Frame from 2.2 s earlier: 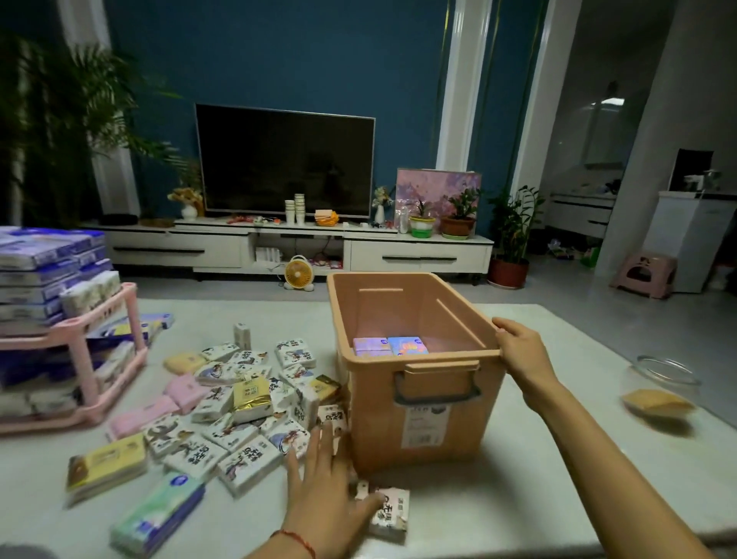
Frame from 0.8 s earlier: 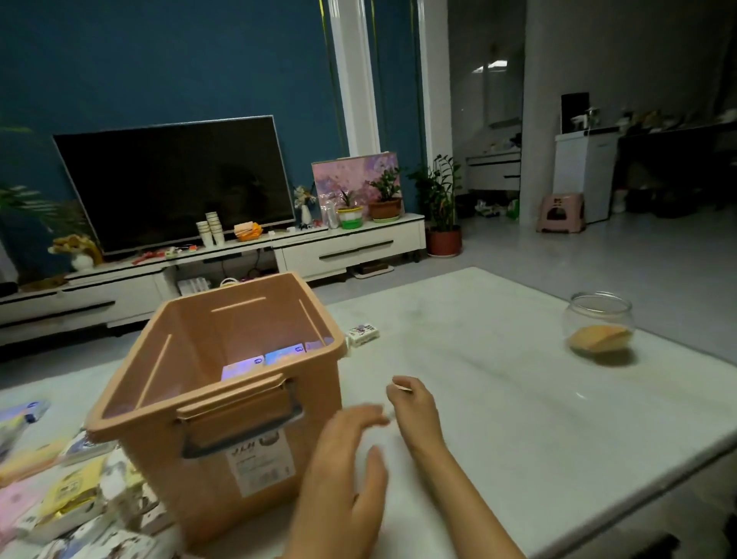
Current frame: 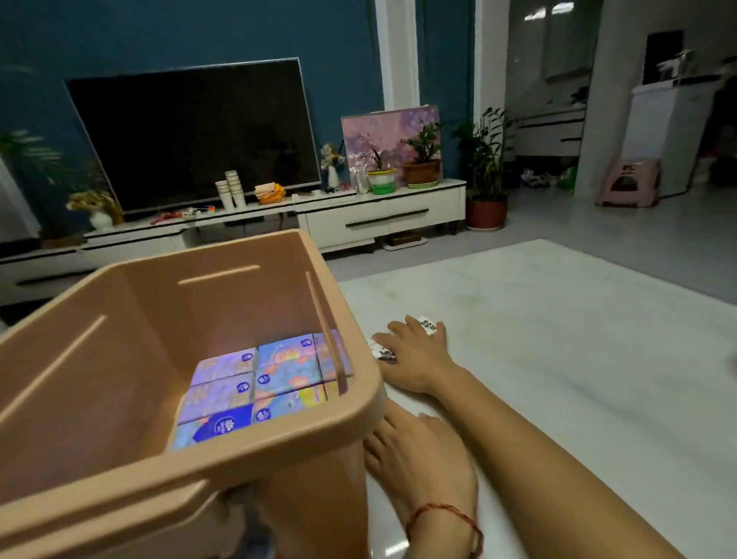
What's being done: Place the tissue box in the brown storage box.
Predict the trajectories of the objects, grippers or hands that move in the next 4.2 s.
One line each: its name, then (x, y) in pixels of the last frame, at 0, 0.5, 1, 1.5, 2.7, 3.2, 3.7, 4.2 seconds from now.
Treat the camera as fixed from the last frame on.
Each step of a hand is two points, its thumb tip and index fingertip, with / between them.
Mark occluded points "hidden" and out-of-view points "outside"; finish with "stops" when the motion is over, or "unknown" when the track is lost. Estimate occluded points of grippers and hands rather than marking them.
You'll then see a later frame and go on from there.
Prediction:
brown plastic storage box: (184, 403) (184, 403) (184, 403) (184, 403) (184, 403) (184, 403) (208, 451) (218, 455)
white illustrated tissue pack: (381, 352) outside hidden (196, 338) (210, 344) (215, 358) stops
white illustrated tissue pack: (427, 327) (556, 497) (400, 370) (197, 203) (267, 339) (245, 347) stops
left hand: (447, 429)/(389, 393) outside/(480, 461) outside (195, 358)/(202, 325) (193, 337)/(209, 335) (109, 202)/(129, 188) outside/(22, 363) outside
right hand: (363, 363)/(374, 334) outside/(476, 466) outside/(511, 526) (181, 266)/(233, 214) (269, 353)/(281, 344) (260, 289)/(261, 260) (375, 313)/(357, 305) outside

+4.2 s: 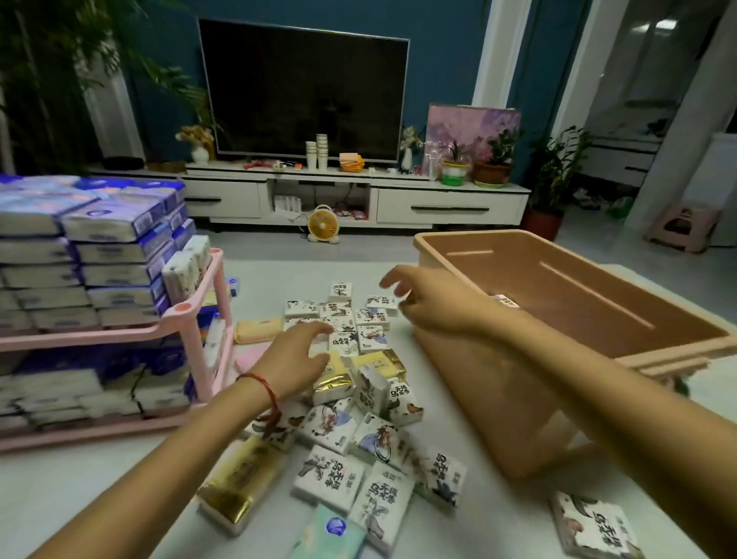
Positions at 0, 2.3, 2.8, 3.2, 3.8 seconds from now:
gold tissue pack: (332, 378) (513, 392) hidden hidden hidden
gold tissue pack: (379, 365) (566, 389) (561, 380) (557, 374) (557, 374)
left hand: (330, 345)/(334, 317) (525, 367)/(516, 362) unknown
right hand: (407, 300)/(381, 278) (547, 376)/(553, 368) unknown

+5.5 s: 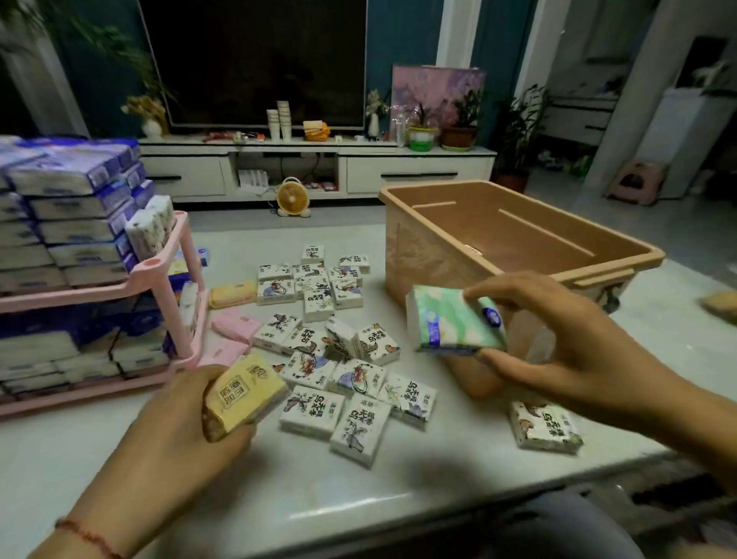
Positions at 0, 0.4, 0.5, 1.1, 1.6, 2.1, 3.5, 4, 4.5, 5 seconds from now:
gold tissue pack: hidden (481, 314) (481, 314) (481, 314) (481, 314) (468, 322) hidden hidden hidden hidden
gold tissue pack: (244, 394) (496, 205) (504, 254) (524, 315) (519, 332) stops
mint green tissue pack: (456, 320) (555, 204) (534, 240) (542, 316) (548, 306) (558, 290) stops
gold tissue pack: hidden hidden hidden hidden hidden hidden hidden hidden (187, 269) (222, 260)
light blue floral tissue pack: hidden hidden hidden (189, 254) (189, 254) (189, 254) (189, 254) (189, 254) (189, 254) (240, 227)
purple tissue pack: hidden hidden hidden hidden hidden hidden (98, 292) (98, 292) (215, 263) (238, 249)
gold tissue pack: hidden hidden hidden hidden hidden hidden (189, 265) (189, 265) (285, 247) (320, 267)
gold tissue pack: hidden hidden hidden hidden hidden hidden (96, 265) (96, 265) (96, 265) (132, 252)
left hand: (267, 414)/(259, 380) (502, 240)/(482, 214) (501, 267)/(481, 249) (536, 361)/(518, 342) (488, 341)/(467, 350) (477, 342)/(469, 355) unknown
right hand: (485, 344)/(466, 287) (565, 223)/(544, 194) (543, 245)/(526, 231) (529, 302)/(515, 312) (531, 308)/(527, 322) (541, 303)/(527, 304) unknown

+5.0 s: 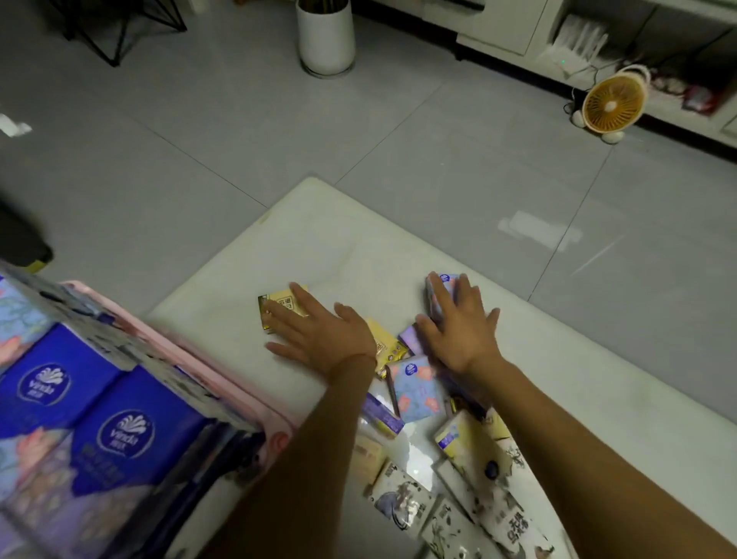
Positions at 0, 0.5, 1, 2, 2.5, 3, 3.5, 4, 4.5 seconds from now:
gold tissue pack: (383, 346) (418, 395) (424, 441) outside outside outside stops
light blue floral tissue pack: (443, 293) (486, 346) (545, 424) outside outside outside stops
dark blue tissue pack: (380, 415) (380, 415) (380, 415) (380, 415) (380, 415) (380, 415) (380, 415) (382, 442) (379, 485)
yellow and lilac tissue pack: (472, 447) (472, 447) (472, 447) (472, 447) (472, 447) (472, 447) (472, 447) (484, 485) (512, 528)
purple tissue pack: (413, 339) (451, 379) (461, 388) stops
gold tissue pack: (281, 309) (351, 334) (392, 371) stops
left hand: (336, 308)/(296, 294) (409, 363)/(379, 337) (431, 421)/(413, 399) outside unknown
right hand: (420, 312)/(431, 277) (458, 367)/(462, 340) (531, 440)/(564, 408) outside outside outside outside (519, 543)/(528, 499) outside

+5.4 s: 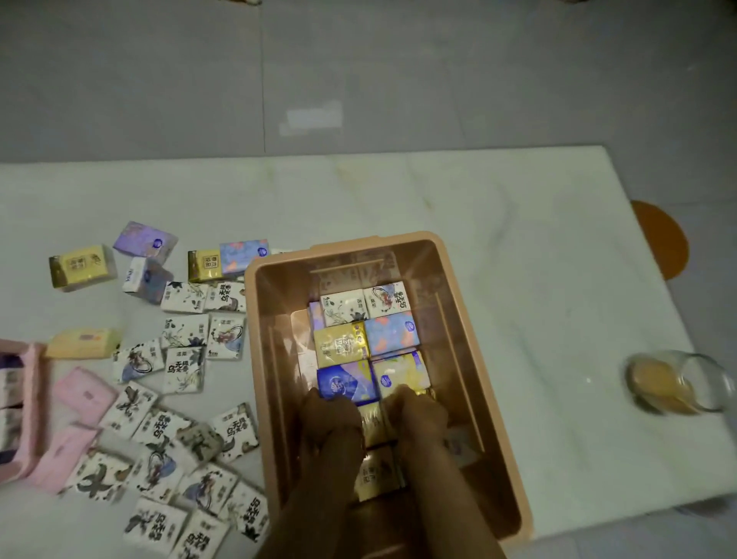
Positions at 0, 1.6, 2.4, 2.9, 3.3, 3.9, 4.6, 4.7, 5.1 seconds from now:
blue Vinda floral tissue pack: (146, 279) (146, 279) (142, 273) (130, 273) (385, 380) (370, 418) (408, 411) stops
left hand: (334, 401)/(327, 394) (340, 346)/(346, 353) (121, 353)/(79, 309) (101, 265)/(112, 252) (355, 379)/(344, 344) (345, 414)/(346, 426) (347, 366)/(360, 366) (275, 308)/(281, 306) (141, 316)/(159, 306)
right hand: (387, 385)/(393, 391) (382, 373)/(391, 368) (105, 279)/(136, 238) (115, 270)/(114, 260) (385, 378)/(395, 374) (381, 430)/(386, 433) (391, 366)/(398, 352) (340, 316)/(335, 298) (229, 264)/(233, 229)

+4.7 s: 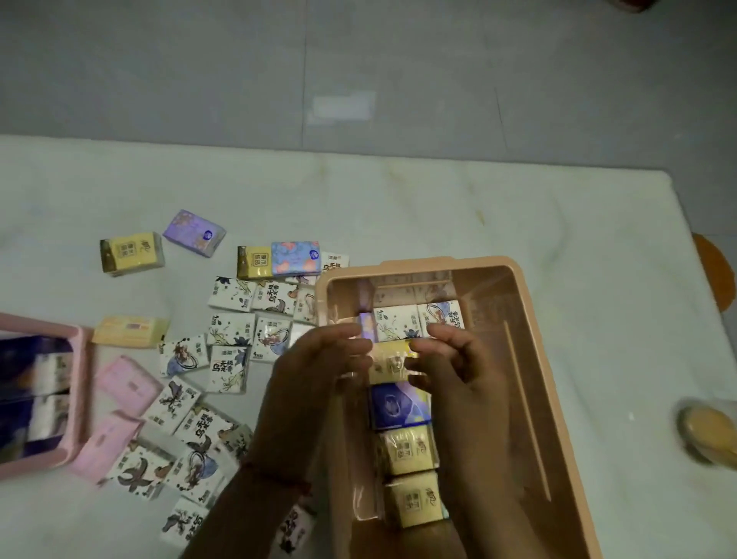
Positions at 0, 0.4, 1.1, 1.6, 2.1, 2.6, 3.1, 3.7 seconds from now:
light blue floral tissue pack: (296, 257) (283, 255) (300, 323) (403, 462) (407, 446) (421, 463) hidden hidden
gold tissue pack: (254, 262) (254, 262) (254, 262) (254, 262) (254, 262) (254, 262) (249, 260) (247, 237)
left hand: (353, 331)/(363, 331) (199, 317)/(216, 309) (297, 305)/(300, 321) (383, 466)/(370, 461) (395, 452)/(374, 444) (316, 334)/(333, 320) (179, 248)/(165, 214) (201, 227)/(189, 197)
right hand: (420, 346)/(420, 328) (279, 265)/(284, 229) (323, 384)/(298, 311) (477, 479)/(485, 451) (455, 464)/(458, 462) (431, 369)/(431, 353) (259, 265)/(253, 231) (238, 246)/(256, 223)

